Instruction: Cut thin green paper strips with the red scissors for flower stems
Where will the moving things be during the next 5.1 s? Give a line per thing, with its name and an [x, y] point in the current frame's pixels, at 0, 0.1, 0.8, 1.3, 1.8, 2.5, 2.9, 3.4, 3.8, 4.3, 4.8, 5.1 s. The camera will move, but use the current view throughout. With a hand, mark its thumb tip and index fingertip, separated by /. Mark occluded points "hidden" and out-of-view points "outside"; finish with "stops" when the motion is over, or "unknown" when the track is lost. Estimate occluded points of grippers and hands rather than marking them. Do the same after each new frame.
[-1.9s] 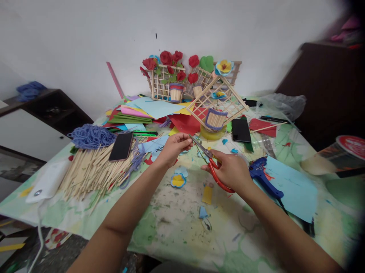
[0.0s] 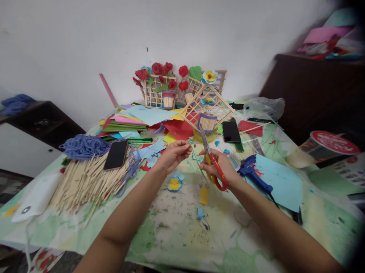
thin green paper strip: [198, 163] [198, 163] [189, 162] [177, 162] [175, 163] [188, 164] [195, 167] [193, 166] [193, 164] [194, 163] [199, 159] [196, 158]
left hand: [192, 145]/[189, 146] [192, 145]/[190, 145] [189, 143]/[187, 145] [190, 145]/[188, 145] [190, 145]/[189, 147] [192, 146]/[192, 145] [191, 146]/[191, 144] [189, 144]/[188, 142] [184, 141]/[183, 139] [179, 137]/[178, 136] [197, 148]/[196, 149] [194, 145]/[194, 148]
right hand: [200, 166]/[201, 155] [200, 165]/[201, 155] [204, 161]/[207, 151] [204, 164]/[205, 150] [203, 165]/[204, 151] [197, 163]/[199, 154] [196, 167]/[199, 157] [195, 170]/[197, 158] [197, 170]/[197, 158] [197, 168]/[198, 157] [200, 163]/[203, 152] [199, 164]/[201, 153]

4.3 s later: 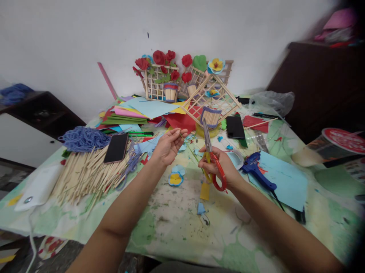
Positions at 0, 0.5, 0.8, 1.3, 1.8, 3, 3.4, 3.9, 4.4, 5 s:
red-handled scissors: [211, 155] [215, 153] [213, 153] [244, 138] [241, 137] [220, 150] [231, 144] [234, 142] [220, 153] [223, 151]
thin green paper strip: [196, 159] [201, 154] [198, 154] [185, 146] [198, 165] stops
thin green paper strip: hidden hidden hidden hidden hidden [196, 147] [199, 147] [199, 144] [188, 141] [196, 144]
left hand: [181, 132]/[180, 130] [199, 143]/[199, 144] [197, 140]/[196, 143] [177, 128]/[177, 130] [176, 147]/[177, 148] [185, 147]/[182, 151] [183, 149]/[182, 152] [178, 142]/[175, 145] [172, 129]/[169, 130] [182, 131]/[179, 132]
right hand: [199, 164]/[201, 152] [202, 159]/[205, 148] [202, 160]/[204, 149] [228, 139]/[234, 131] [227, 140]/[231, 132] [208, 156]/[210, 148] [216, 146]/[220, 141] [219, 148]/[224, 139] [209, 159]/[209, 149] [211, 154]/[214, 145]

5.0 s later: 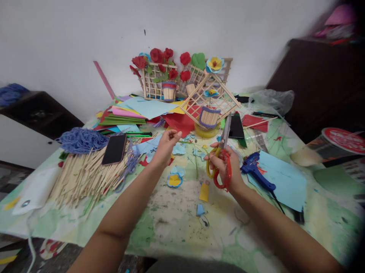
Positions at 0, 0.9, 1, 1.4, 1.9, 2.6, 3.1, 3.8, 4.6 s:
red-handled scissors: [222, 152] [213, 156] [211, 159] [201, 163] [200, 164] [199, 163] [202, 163] [202, 161] [199, 168]
thin green paper strip: [194, 146] [194, 148] [182, 138] [167, 127] [165, 126] [164, 126] [164, 127] [162, 125] [166, 130]
left hand: [180, 132]/[178, 133] [193, 141]/[192, 143] [185, 135]/[183, 135] [178, 131]/[171, 130] [178, 131]/[172, 132] [177, 130]/[170, 131] [176, 130]/[169, 130] [176, 130]/[170, 131] [180, 134]/[177, 134]
right hand: [210, 156]/[213, 147] [199, 160]/[204, 152] [198, 162]/[202, 154] [197, 169]/[199, 158] [197, 168]/[199, 162] [197, 167]/[198, 159] [197, 167]/[199, 163] [195, 169]/[196, 167] [194, 166]/[191, 171]

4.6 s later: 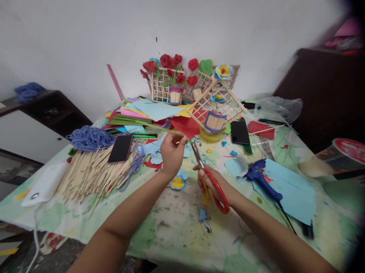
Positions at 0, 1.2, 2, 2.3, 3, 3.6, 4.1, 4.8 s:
red-handled scissors: [204, 171] [211, 166] [207, 168] stops
right hand: [199, 170]/[195, 175] [202, 172]/[208, 171] [199, 172]/[206, 179] stops

